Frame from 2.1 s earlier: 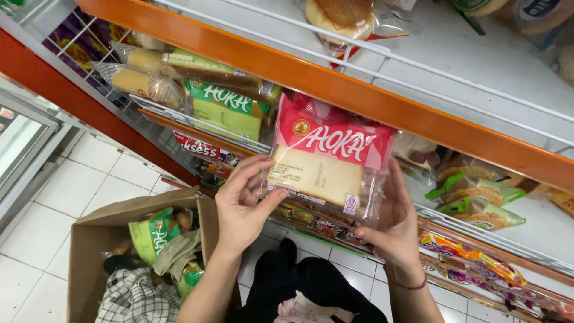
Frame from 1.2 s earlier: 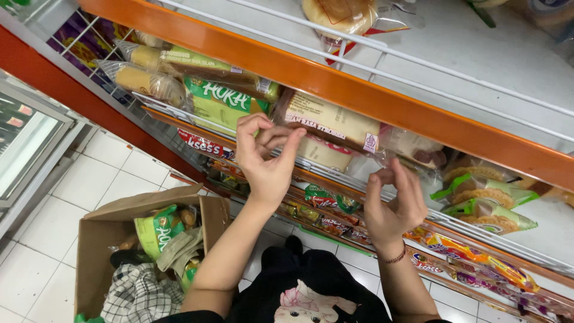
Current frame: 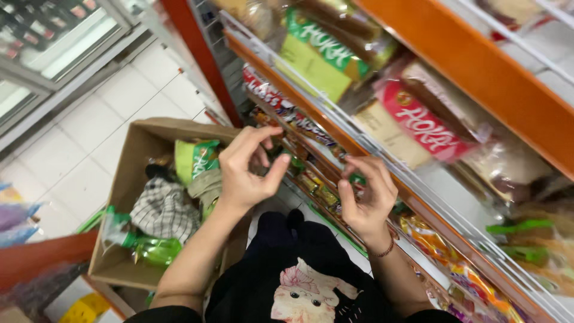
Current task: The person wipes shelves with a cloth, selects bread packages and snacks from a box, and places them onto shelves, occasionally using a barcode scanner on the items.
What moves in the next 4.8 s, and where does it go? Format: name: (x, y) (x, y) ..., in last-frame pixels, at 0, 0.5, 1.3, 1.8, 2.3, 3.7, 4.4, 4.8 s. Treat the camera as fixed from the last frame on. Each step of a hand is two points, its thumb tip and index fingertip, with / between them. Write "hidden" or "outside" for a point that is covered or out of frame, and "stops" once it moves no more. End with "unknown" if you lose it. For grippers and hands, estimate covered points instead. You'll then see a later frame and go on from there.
white checkered cloth: (165, 210) (165, 210) (192, 256) (165, 256) stops
olive green cloth: (206, 186) (206, 186) (202, 188) (204, 172) (127, 211) (114, 209) (125, 196) (183, 181)
green Aoka bread package: (197, 159) (197, 159) (197, 159) (197, 159) (201, 159) (222, 149) (228, 172) (197, 142)
left hand: (283, 155)/(275, 132) (187, 225)/(158, 200) (214, 252)/(197, 246) (185, 218)/(175, 193) (99, 232)/(115, 195) (109, 211)/(109, 200) (137, 203)/(122, 184) (198, 190)/(180, 163)
right hand: (344, 176)/(348, 159) (226, 163)/(215, 151) (208, 197)/(199, 184) (200, 165)/(195, 159) (198, 166)/(205, 132) (230, 149)/(222, 142) (241, 159)/(228, 135) (225, 180)/(203, 163)

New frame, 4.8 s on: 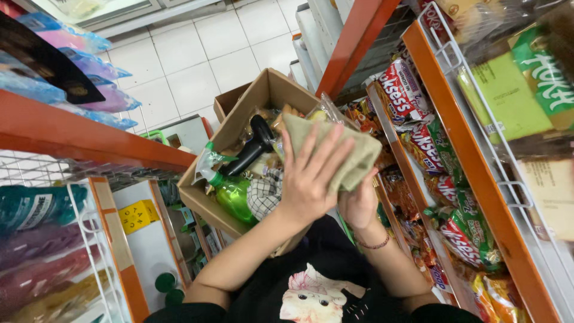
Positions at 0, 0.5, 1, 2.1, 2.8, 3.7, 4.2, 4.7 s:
olive green cloth: (334, 151) (330, 148) (341, 219) (321, 229) (335, 221) (319, 200) (328, 230) (276, 159)
green Aoka bread package: (327, 117) (344, 175) (364, 154) (338, 160) (339, 157) (340, 195) (339, 164) (361, 156)
left hand: (343, 165)/(351, 134) (336, 166)/(339, 127) (330, 224)/(346, 203) (311, 218)/(314, 198) (333, 237)/(351, 205) (332, 189)/(326, 163) (327, 227)/(353, 216) (300, 163)/(292, 137)
right hand: (367, 166)/(341, 140) (384, 154)/(343, 136) (434, 139)/(410, 108) (366, 151)/(346, 143) (370, 148)/(340, 146) (356, 189)/(330, 174) (391, 162)/(360, 139) (423, 152)/(395, 132)

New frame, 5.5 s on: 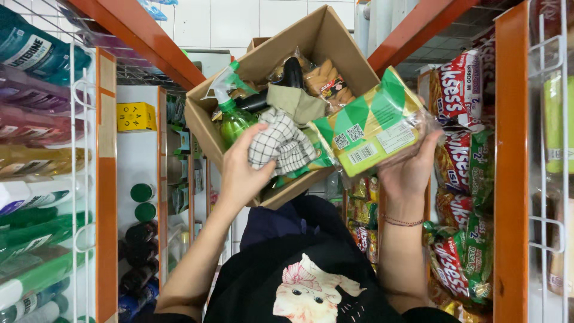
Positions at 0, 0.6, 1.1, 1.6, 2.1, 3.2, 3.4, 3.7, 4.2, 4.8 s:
white checkered cloth: (282, 144) (332, 160) (308, 158) (301, 139) (321, 171) (321, 165) (287, 153) (275, 152) (267, 144) (267, 144)
green Aoka bread package: (372, 126) (333, 98) (365, 108) (358, 129) (358, 116) (342, 108) (382, 111) (367, 116) (310, 127) (366, 116)
black barcode scanner: (280, 84) (280, 84) (280, 84) (280, 84) (280, 84) (280, 84) (280, 84) (280, 84) (280, 84) (289, 72)
left hand: (272, 159)/(264, 121) (348, 187)/(356, 152) (312, 182)/(315, 158) (328, 185)/(301, 135) (322, 192)/(350, 190) (325, 198)/(343, 180) (296, 183)/(303, 150) (308, 169)/(294, 127) (272, 130)/(293, 118) (277, 79)/(276, 77)
right hand: (440, 129)/(409, 101) (389, 134)/(353, 113) (438, 118)/(410, 82) (381, 141)/(370, 103) (392, 123)/(368, 111) (404, 113)/(365, 94) (456, 111)/(421, 74) (401, 137)/(400, 91) (362, 142)/(384, 97) (371, 136)/(385, 119)

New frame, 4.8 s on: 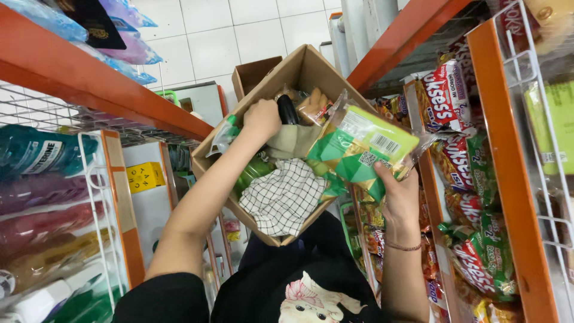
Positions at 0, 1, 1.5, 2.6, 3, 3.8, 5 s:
green Aoka bread package: (366, 146) (365, 141) (369, 145) (378, 183) (442, 282) outside outside
black barcode scanner: (283, 111) (333, 160) (329, 193) (276, 115) stops
left hand: (272, 117)/(270, 115) (334, 193)/(336, 154) (331, 225)/(337, 193) (358, 238)/(378, 178) (410, 289)/(444, 257) outside outside
right hand: (376, 165)/(385, 145) (360, 165)/(374, 149) (365, 170)/(380, 157) (389, 246)/(392, 189) (467, 320)/(534, 315) outside outside

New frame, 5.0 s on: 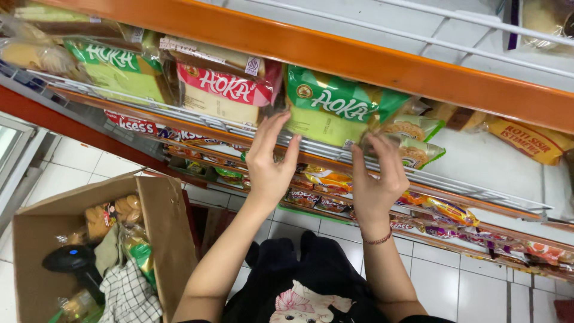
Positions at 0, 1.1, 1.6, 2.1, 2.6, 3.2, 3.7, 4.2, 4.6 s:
green Aoka bread package: (339, 108) (324, 106) (324, 106) (324, 106) (324, 106) (324, 106) (324, 106) hidden hidden
clear bag of golden cookies: (113, 214) (113, 214) (113, 214) (121, 207) (51, 232) outside outside outside outside
left hand: (297, 136)/(286, 115) (145, 232)/(129, 219) (95, 241)/(86, 231) (105, 208)/(77, 206) (41, 252)/(19, 247) outside outside outside outside
right hand: (355, 147)/(369, 137) (188, 202)/(184, 189) (91, 232)/(78, 222) (108, 220)/(101, 212) (116, 214)/(106, 183) (8, 205)/(28, 130) outside outside outside

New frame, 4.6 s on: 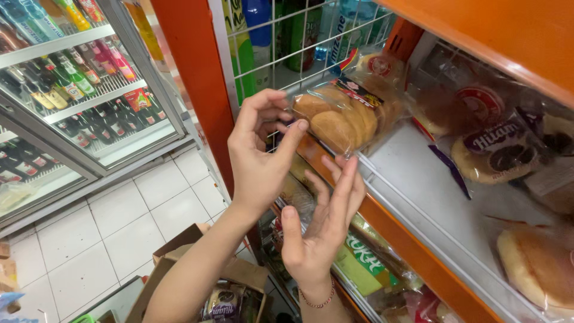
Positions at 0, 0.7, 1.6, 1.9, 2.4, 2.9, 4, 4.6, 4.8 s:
wrapped chocolate-filled bun: hidden hidden hidden hidden (173, 298) outside outside outside outside
left hand: (304, 125)/(289, 99) (271, 159)/(274, 137) (170, 309)/(161, 297) (174, 296)/(171, 294) (166, 304)/(172, 297) (154, 308)/(157, 301) outside outside outside
right hand: (288, 203)/(355, 156) (270, 225)/(320, 170) (198, 303)/(189, 290) (203, 310)/(196, 297) (205, 302)/(198, 289) outside/(171, 310) outside/(221, 299) outside outside

